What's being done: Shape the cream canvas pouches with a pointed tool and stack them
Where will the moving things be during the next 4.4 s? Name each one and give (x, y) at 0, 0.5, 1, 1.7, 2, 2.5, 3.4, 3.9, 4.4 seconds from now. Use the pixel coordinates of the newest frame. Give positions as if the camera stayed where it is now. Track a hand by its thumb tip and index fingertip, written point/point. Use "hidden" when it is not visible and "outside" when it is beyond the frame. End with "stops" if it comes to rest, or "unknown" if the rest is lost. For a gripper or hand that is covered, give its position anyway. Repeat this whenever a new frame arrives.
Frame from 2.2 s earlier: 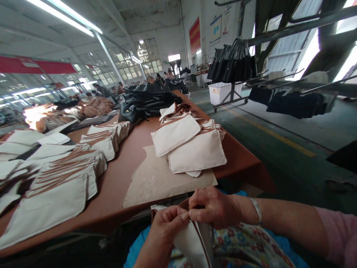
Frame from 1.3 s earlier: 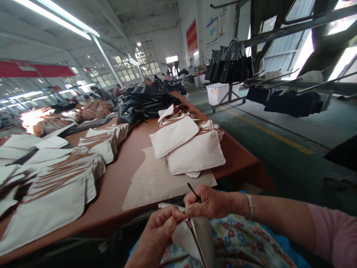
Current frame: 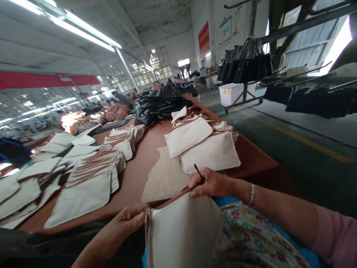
cream canvas pouch with brown zipper: (183, 231) (196, 234) (198, 232) (199, 228) (200, 230) (202, 231) (204, 232) (205, 236) (207, 233)
thin dark pointed tool: (199, 173) (197, 186) (199, 193) (205, 183) (202, 194) (201, 181) (199, 185) (203, 184) (207, 183)
left hand: (152, 212)/(150, 229) (191, 214)/(189, 220) (196, 211)/(194, 218) (193, 210)/(192, 216) (194, 208)/(192, 216) (196, 214)/(194, 221) (196, 205)/(193, 216) (198, 203)/(196, 218) (201, 211)/(196, 222)
right hand: (194, 200)/(191, 197) (195, 213)/(188, 206) (199, 206)/(198, 208) (199, 202)/(197, 199) (202, 206)/(200, 207) (200, 200)/(201, 205) (201, 203)/(196, 205) (206, 213)/(205, 217) (203, 194)/(205, 206)

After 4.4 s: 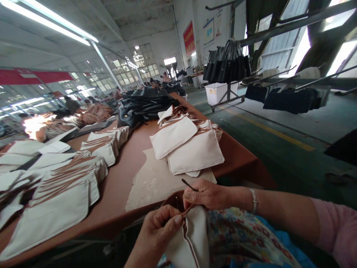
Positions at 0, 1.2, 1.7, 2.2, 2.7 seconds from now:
thin dark pointed tool: (189, 185) (193, 193) (191, 197) (185, 193) (186, 184)
left hand: (183, 216)/(179, 229) (178, 218)/(178, 229) (177, 235)/(178, 231) (182, 219)/(179, 230) (180, 225)/(174, 228)
right hand: (185, 198)/(188, 209) (187, 217)/(192, 218) (187, 219)/(191, 220) (179, 214)/(187, 217) (181, 204)/(184, 210)

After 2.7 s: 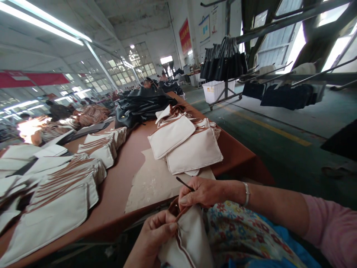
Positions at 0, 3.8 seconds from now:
cream canvas pouch with brown zipper: (189, 238) (190, 257)
thin dark pointed tool: (185, 184) (174, 213)
left hand: (179, 225)/(173, 228) (182, 242)/(175, 251)
right hand: (180, 204)/(183, 210) (183, 238)/(184, 234)

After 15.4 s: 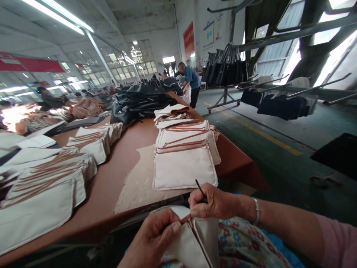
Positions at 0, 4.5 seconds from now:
cream canvas pouch with brown zipper: (192, 240) (185, 238)
right hand: (191, 218)/(197, 218) (201, 221)/(195, 220)

